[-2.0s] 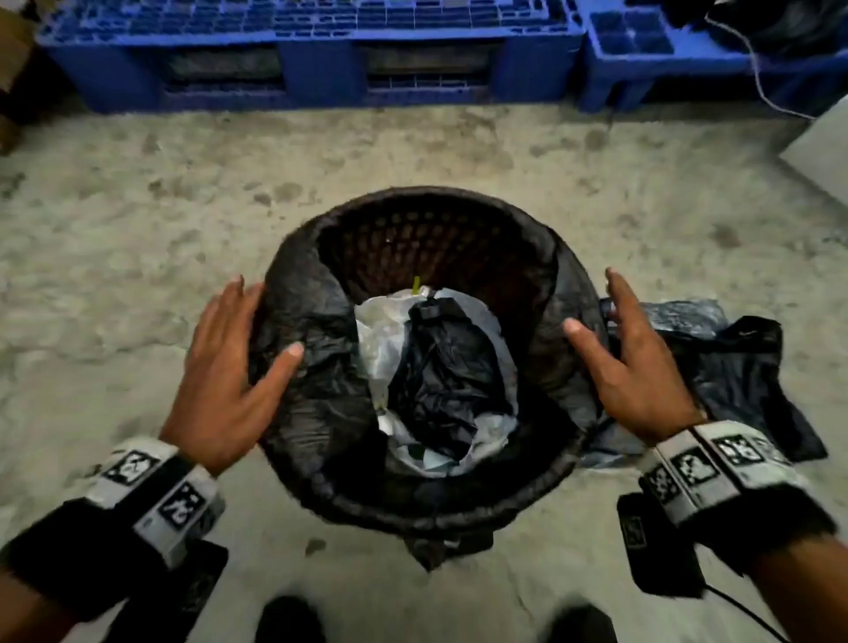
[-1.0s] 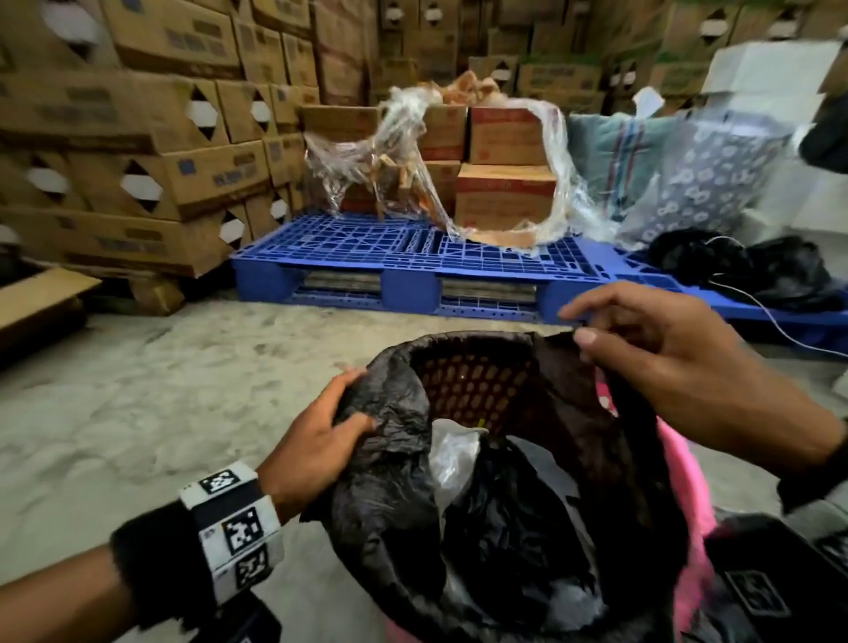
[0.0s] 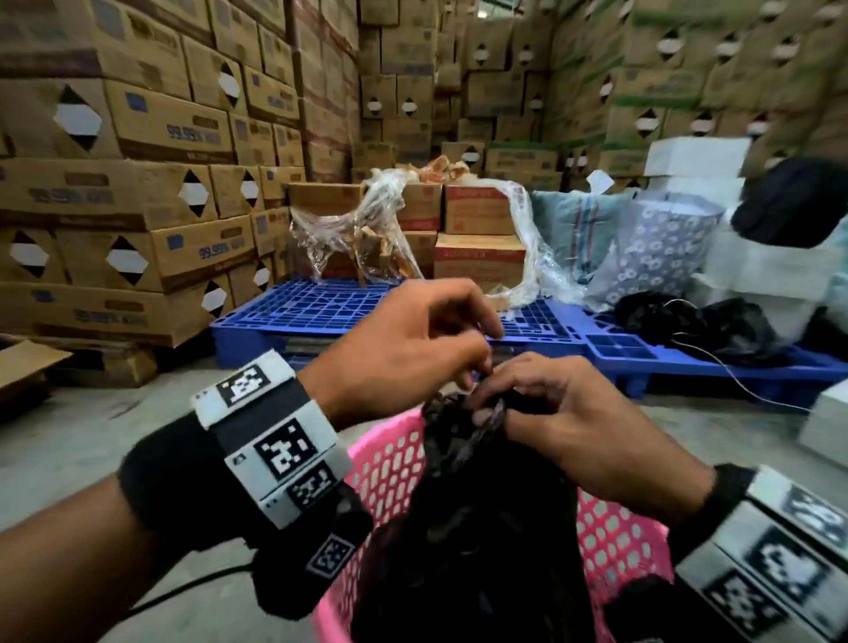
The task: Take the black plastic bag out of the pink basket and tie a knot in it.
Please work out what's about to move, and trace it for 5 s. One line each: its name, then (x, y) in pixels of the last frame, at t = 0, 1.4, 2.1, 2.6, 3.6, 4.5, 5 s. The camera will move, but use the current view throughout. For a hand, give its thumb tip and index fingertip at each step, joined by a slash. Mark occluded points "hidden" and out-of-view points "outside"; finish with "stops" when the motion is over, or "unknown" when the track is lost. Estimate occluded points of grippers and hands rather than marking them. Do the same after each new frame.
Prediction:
filled black plastic bag: (477, 537) (479, 581) (518, 571) (493, 571) (493, 593) (482, 620) (491, 626)
left hand: (476, 347)/(500, 340) (392, 429)/(397, 419) (545, 394)/(540, 440) (504, 414)/(494, 451) (502, 430)/(510, 450) (363, 505)/(356, 512) (510, 471)/(538, 486)
right hand: (485, 421)/(466, 418) (638, 468)/(605, 439) (551, 391)/(542, 386) (511, 462)/(524, 467) (499, 458)/(538, 492) (684, 529)/(741, 569) (510, 439)/(518, 470)

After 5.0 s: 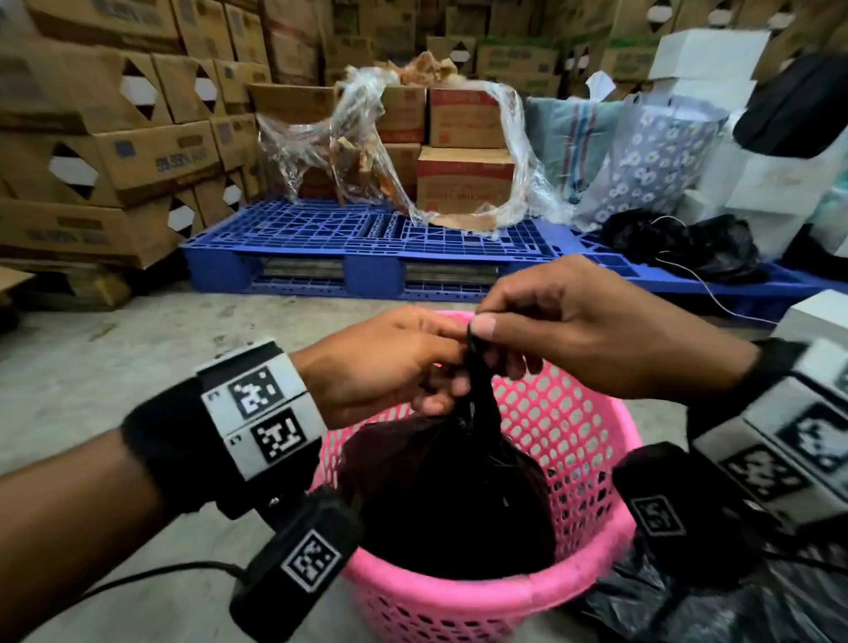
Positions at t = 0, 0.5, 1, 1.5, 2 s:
left hand: (475, 359)/(501, 371) (454, 353)/(443, 392) (444, 371)/(448, 357) (453, 351)/(463, 371) (365, 397)/(359, 407)
right hand: (472, 321)/(480, 354) (454, 394)/(456, 401) (457, 373)/(454, 387) (468, 369)/(477, 363) (575, 392)/(567, 401)

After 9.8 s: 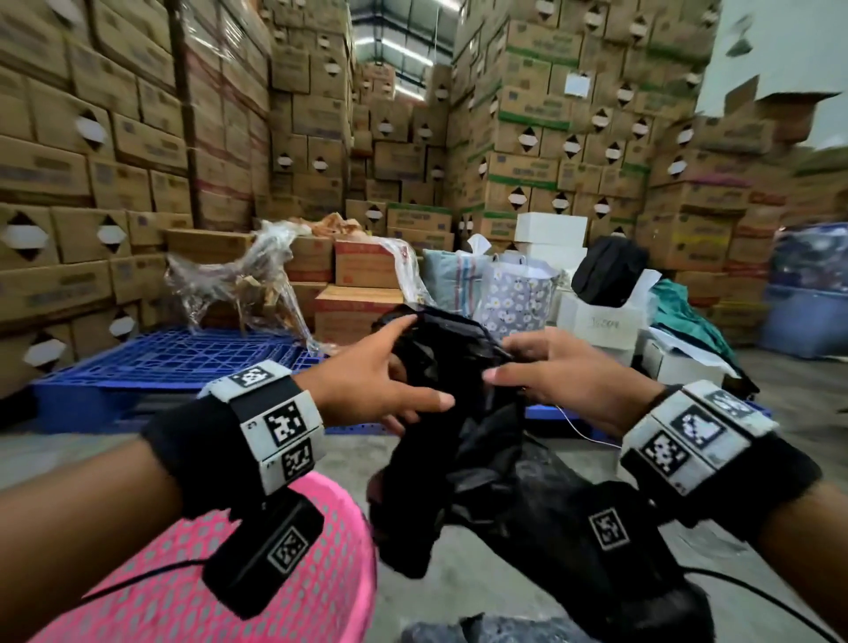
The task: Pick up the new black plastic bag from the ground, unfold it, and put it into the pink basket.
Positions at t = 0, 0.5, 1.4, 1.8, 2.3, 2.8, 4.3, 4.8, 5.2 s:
empty black plastic bag: (484, 457) (313, 499) (222, 474) (189, 585) outside outside outside outside (200, 641)
left hand: (449, 400)/(441, 327) (288, 401)/(291, 380) (189, 488)/(185, 479) (140, 502)/(189, 393) outside/(35, 640) outside outside (30, 559)/(40, 532) (7, 557)/(30, 590)
right hand: (481, 380)/(483, 385) (328, 421)/(326, 404) (291, 431)/(292, 399) (225, 488)/(215, 487) (265, 594)/(256, 596) (234, 636)/outside (315, 565)/(369, 567) (335, 538)/(333, 506) (330, 513)/(319, 522)

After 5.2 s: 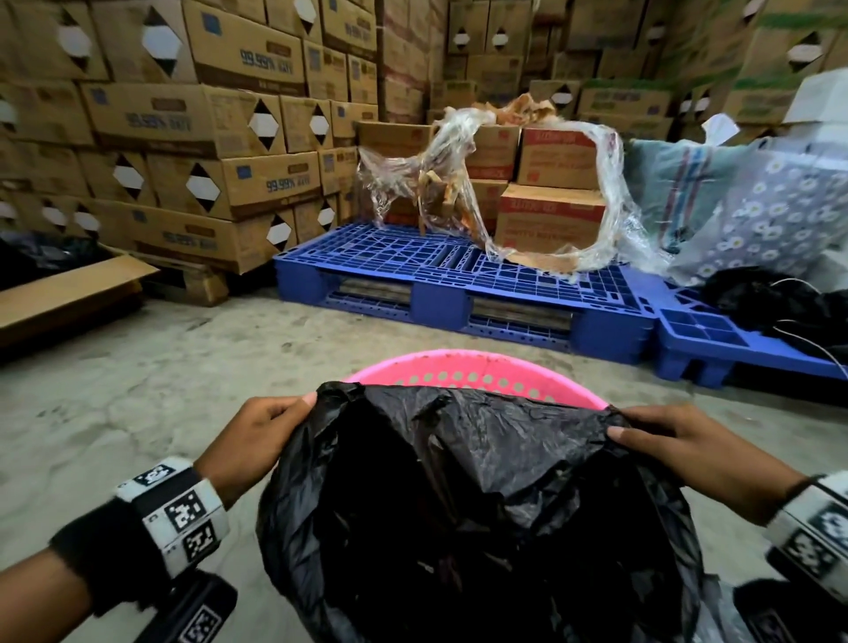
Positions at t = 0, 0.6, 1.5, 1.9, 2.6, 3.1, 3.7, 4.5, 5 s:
empty black plastic bag: (477, 517) (484, 454) (436, 429) (491, 439) (480, 482) (489, 503) (496, 493) (506, 531) (484, 542)
pink perforated plastic basket: (470, 510) (476, 492) (466, 507) (469, 527) (468, 536) (477, 545) (484, 541) (494, 576) (492, 560)
left hand: (321, 394)/(333, 424) (361, 444)/(362, 410) (305, 470)/(342, 464) (417, 493)/(424, 433) outside/(383, 610) outside/(370, 637) (372, 632)/(368, 631) outside/(351, 607) (371, 493)/(388, 432)
right hand: (607, 431)/(591, 437) (625, 458)/(631, 477) (584, 596)/(555, 555) outside/(565, 615) (647, 622)/(657, 582) (679, 635)/(659, 619) (672, 629)/(665, 632) outside/(697, 621) (465, 598)/(394, 464)

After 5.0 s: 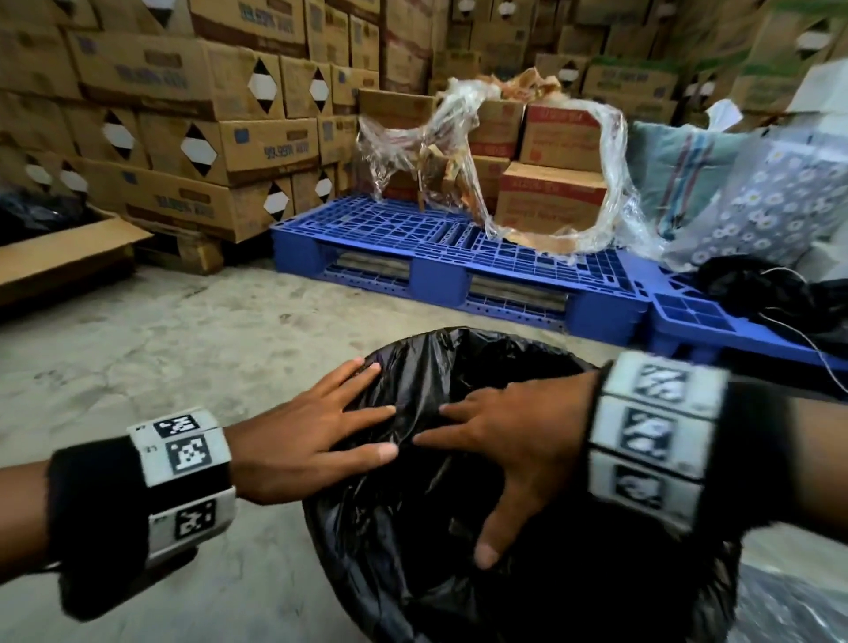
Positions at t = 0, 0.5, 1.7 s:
empty black plastic bag: (497, 497) (509, 478) (492, 490)
left hand: (394, 450)/(403, 397) (374, 456)/(345, 494) (363, 422)/(411, 371)
right hand: (481, 544)/(410, 427) (419, 587)/(387, 467) (647, 514)/(617, 464)

